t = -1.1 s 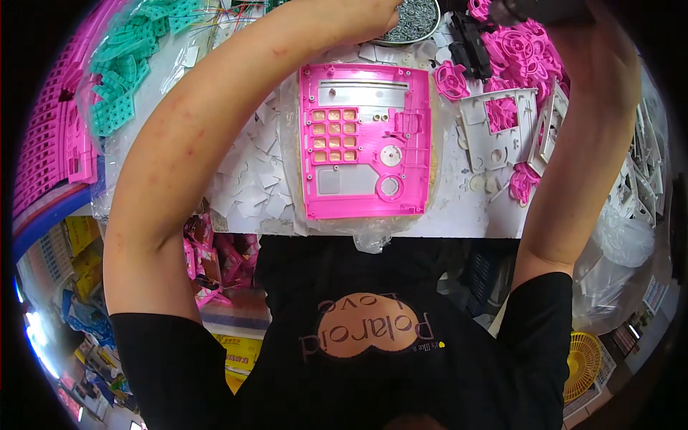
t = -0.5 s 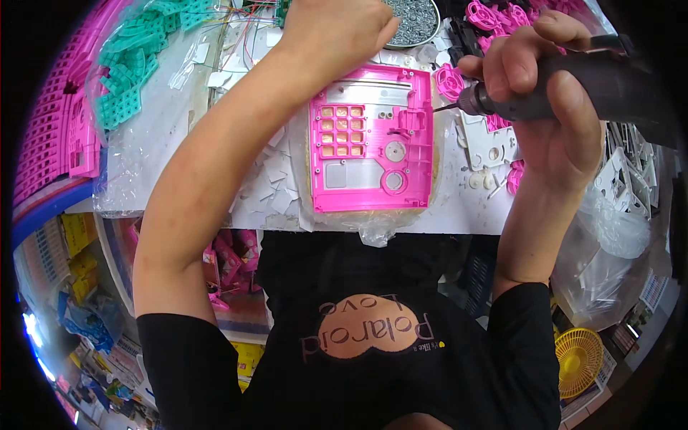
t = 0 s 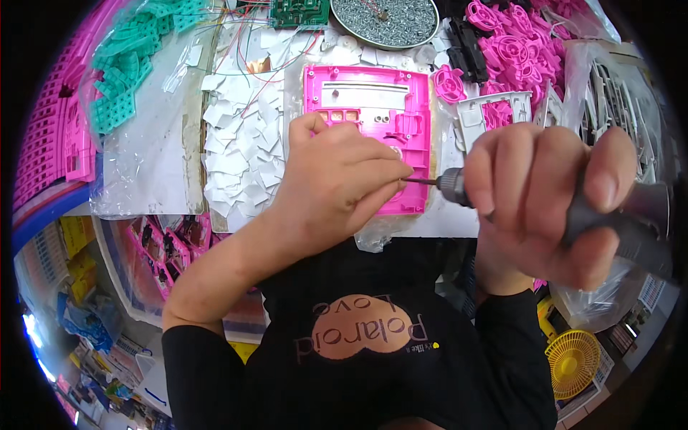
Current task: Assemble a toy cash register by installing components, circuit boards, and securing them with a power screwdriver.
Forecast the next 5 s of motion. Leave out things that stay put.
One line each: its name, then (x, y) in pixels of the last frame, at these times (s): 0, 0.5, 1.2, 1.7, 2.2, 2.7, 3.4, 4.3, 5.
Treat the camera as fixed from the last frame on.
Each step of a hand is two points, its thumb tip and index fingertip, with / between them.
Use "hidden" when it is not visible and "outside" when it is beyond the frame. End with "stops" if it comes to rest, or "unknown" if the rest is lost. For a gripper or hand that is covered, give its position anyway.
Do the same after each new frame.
dark gray power screwdriver: (581, 210) (561, 232) (544, 208) (598, 74) hidden hidden hidden hidden hidden
teal rubber keypad: hidden hidden hidden hidden hidden (353, 160) (336, 135) (327, 143) (330, 148)
green and brown circuit board with wires: (299, 12) (299, 12) (299, 12) (299, 12) (299, 12) (299, 12) outside outside hidden
left hand: (390, 182)/(397, 172) (392, 188)/(394, 178) (389, 191)/(388, 159) (148, 76)/(135, 77) (140, 57)/(130, 65) (239, 71)/(236, 53) outside outside (128, 130)/(105, 91)
right hand: (607, 270)/(605, 190) (575, 301)/(581, 204) (409, 182)/(426, 148) (595, 59)/(587, 24) unknown

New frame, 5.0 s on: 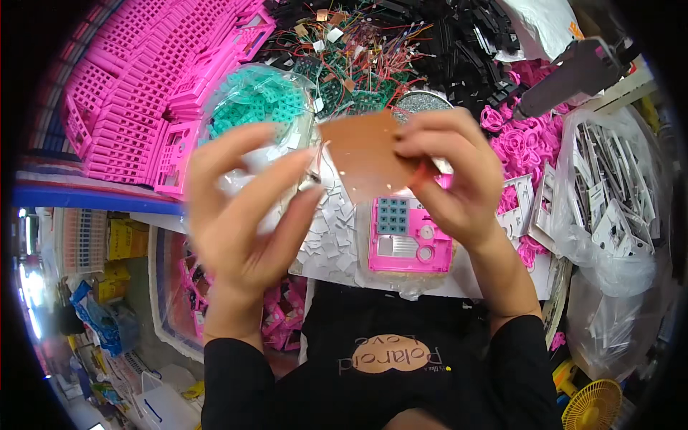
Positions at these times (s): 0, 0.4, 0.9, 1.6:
green and brown circuit board with wires: (368, 156) (335, 190) (327, 186) (322, 209)
left hand: (313, 185)/(309, 165) (324, 201)/(351, 198) (315, 205)/(343, 191) (310, 226)/(336, 217)
right hand: (394, 174)/(394, 149) (387, 221)/(364, 201) (414, 217)/(412, 204) (400, 215)/(397, 208)

